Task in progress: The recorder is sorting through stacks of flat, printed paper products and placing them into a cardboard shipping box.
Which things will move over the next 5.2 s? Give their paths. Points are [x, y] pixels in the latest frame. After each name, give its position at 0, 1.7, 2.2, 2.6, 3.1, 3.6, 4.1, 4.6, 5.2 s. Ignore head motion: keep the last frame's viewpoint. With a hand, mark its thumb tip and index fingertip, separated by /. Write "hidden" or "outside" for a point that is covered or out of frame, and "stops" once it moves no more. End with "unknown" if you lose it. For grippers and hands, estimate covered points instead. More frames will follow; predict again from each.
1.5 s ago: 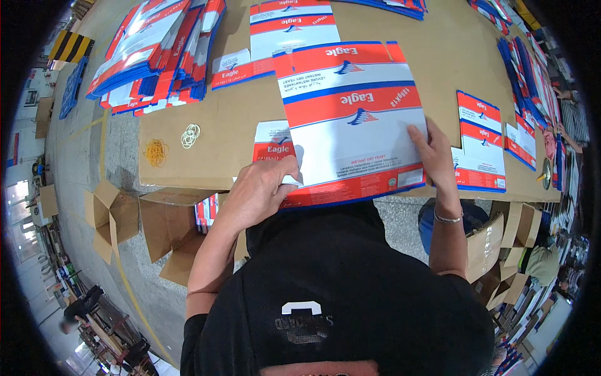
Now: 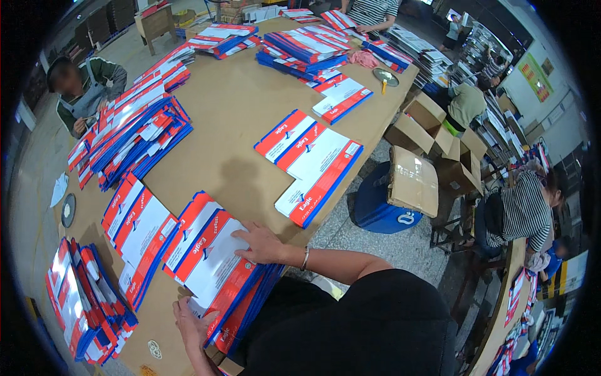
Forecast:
flat Eagle yeast carton: [212, 263] [175, 274] [167, 264] [166, 265] [180, 257] [181, 240] [140, 240] stops
flat Eagle yeast carton: hidden hidden [228, 227] [228, 227] [228, 227] [228, 227] [228, 227] [213, 263] [209, 262]
left hand: [216, 316]/[188, 301] [198, 333]/[191, 333] [184, 331]/[178, 324] [179, 331]/[172, 323] [189, 329]/[185, 329] [189, 333]/[180, 323] [212, 314]/[187, 303] [223, 314]/[196, 299] [221, 314]/[194, 302]
right hand: [238, 254]/[235, 236] [231, 265]/[227, 254] [221, 269]/[220, 260] [214, 267]/[211, 255] [249, 257]/[242, 246] [212, 220]/[208, 206] [182, 219]/[181, 197] [252, 241]/[249, 221] [252, 241]/[246, 222]

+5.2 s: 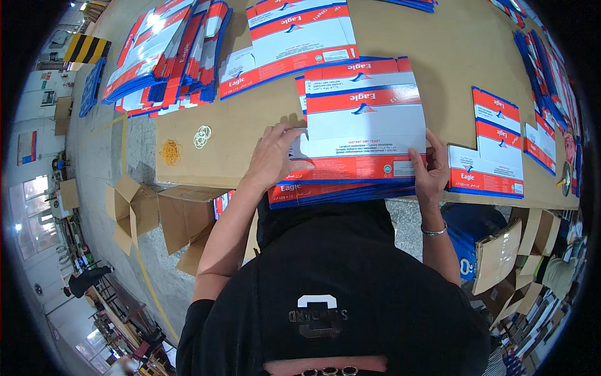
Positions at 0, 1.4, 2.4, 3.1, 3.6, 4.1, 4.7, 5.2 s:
flat Eagle yeast carton: [362, 122] [373, 109] [331, 68] [305, 47] stops
flat Eagle yeast carton: hidden hidden [348, 141] [358, 123] [364, 126] [368, 111] stops
left hand: [309, 168]/[297, 134] [296, 164]/[292, 153] [281, 146]/[285, 127] [309, 168]/[295, 128] [302, 164]/[289, 130] [298, 164]/[288, 143] [292, 156]/[285, 144] [290, 155]/[281, 150]
right hand: [411, 151]/[424, 132] [421, 152]/[425, 144] [392, 69]/[390, 65] [403, 148]/[415, 138] [411, 151]/[418, 139] [413, 158]/[415, 145] [413, 164]/[418, 151] [418, 166]/[421, 153]

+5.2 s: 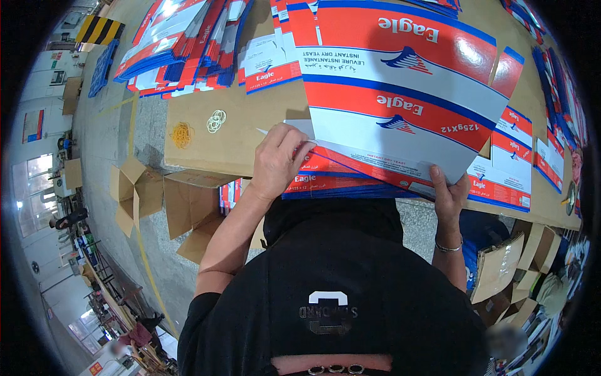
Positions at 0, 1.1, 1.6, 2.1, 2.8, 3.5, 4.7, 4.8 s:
flat Eagle yeast carton: [399, 105] [512, 161] [507, 156] [507, 156] [507, 156] [507, 156] hidden hidden
flat Eagle yeast carton: hidden [379, 125] [379, 125] [386, 131] [395, 110] [398, 111] [502, 149] [502, 149]
left hand: [308, 146]/[300, 140] [318, 168]/[308, 127] [324, 169]/[312, 123] [317, 159]/[307, 132] [313, 153]/[300, 145] [299, 156]/[299, 153] [323, 177]/[319, 123] [323, 177]/[319, 123]
right hand: [435, 168]/[438, 156] [536, 176]/[537, 167] [452, 141]/[458, 136] [425, 155]/[431, 144] [429, 164]/[431, 155] [429, 173]/[436, 162] [436, 143]/[444, 132] [419, 150]/[434, 138]

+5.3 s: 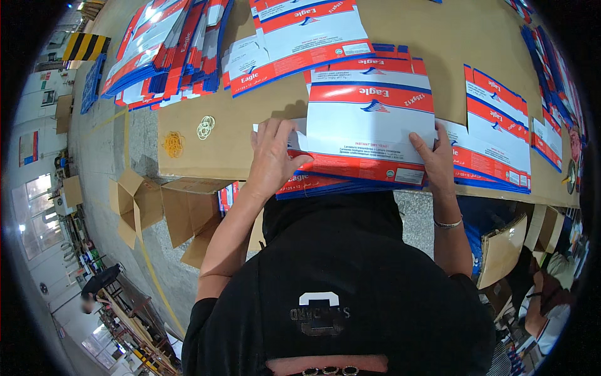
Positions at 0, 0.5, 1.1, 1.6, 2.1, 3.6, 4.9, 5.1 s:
flat Eagle yeast carton: [371, 122] [374, 124] [379, 101] [368, 98] [502, 144] [511, 141] hidden hidden
thick bunch of flat Eagle cartons: hidden hidden hidden hidden hidden [507, 147] [299, 68] [300, 62]
left hand: [307, 159]/[295, 129] [303, 158]/[291, 136] [297, 151]/[288, 149] [294, 151]/[291, 144] [380, 156]/[378, 115] [469, 176]/[453, 150] [208, 72]/[190, 59] [228, 69]/[210, 61]
right hand: [413, 133]/[421, 124] [419, 139]/[421, 128] [428, 149]/[438, 135] [418, 141]/[426, 135] [529, 148]/[529, 141] [528, 154]/[529, 164] [505, 159]/[521, 162] [502, 151]/[518, 156]

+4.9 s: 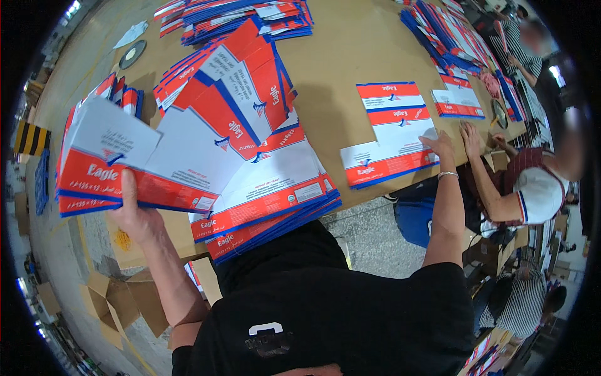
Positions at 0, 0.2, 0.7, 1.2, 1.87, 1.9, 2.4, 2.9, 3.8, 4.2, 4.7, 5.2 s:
thick bunch of flat Eagle cartons: [188, 150] [187, 145] [187, 146] [181, 145] [196, 143] [200, 142] [182, 142] [157, 100] [177, 145] [184, 151] [163, 129] [180, 126]
thin bunch of flat Eagle cartons: [396, 132] [388, 129] [390, 127] [415, 126] [381, 130] [386, 129] [440, 69] [229, 124] hidden hidden hidden hidden
left hand: [125, 173]/[112, 165] [138, 167]/[126, 163] [164, 164]/[150, 159] [158, 166]/[143, 165] [149, 171]/[132, 167] [149, 171]/[132, 168] [149, 156]/[138, 155] [165, 164]/[149, 159] [146, 175]/[132, 169] [132, 163]/[116, 156] [136, 133]/[121, 126] [167, 149]/[146, 125]
right hand: [418, 139]/[438, 132] [412, 134]/[432, 129] [411, 144]/[428, 133] [424, 136]/[433, 138] [412, 137]/[418, 134] [414, 135]/[416, 134] [489, 111]/[485, 100] [273, 141]/[275, 123] [258, 142]/[261, 122] outside [176, 78]/[178, 47] [193, 137]/[196, 91]

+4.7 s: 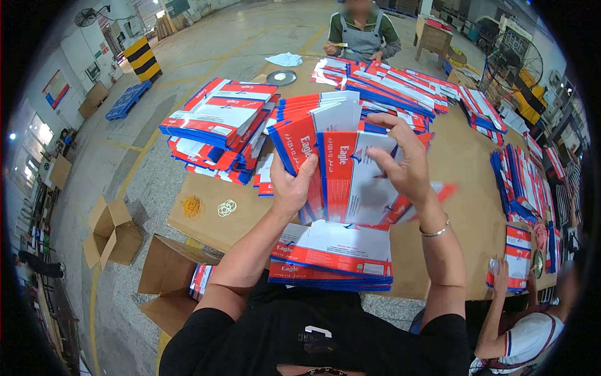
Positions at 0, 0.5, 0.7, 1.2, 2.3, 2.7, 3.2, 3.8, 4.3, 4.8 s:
thick bunch of flat Eagle cartons: [338, 169] [329, 172] [333, 169] [336, 173] [335, 181] [335, 185] [334, 187] [329, 185] stops
left hand: [313, 156]/[300, 141] [312, 180]/[300, 151] [323, 177]/[307, 152] [329, 199]/[313, 174] [328, 209]/[316, 183] stops
right hand: [370, 149]/[380, 132] [333, 185]/[352, 157] [336, 190]/[357, 174] [336, 194]/[351, 167] [335, 202]/[334, 198] [334, 209]/[333, 200] [319, 221]/[328, 181] [320, 221]/[331, 197] [314, 223]/[326, 197] [302, 208]/[322, 169]

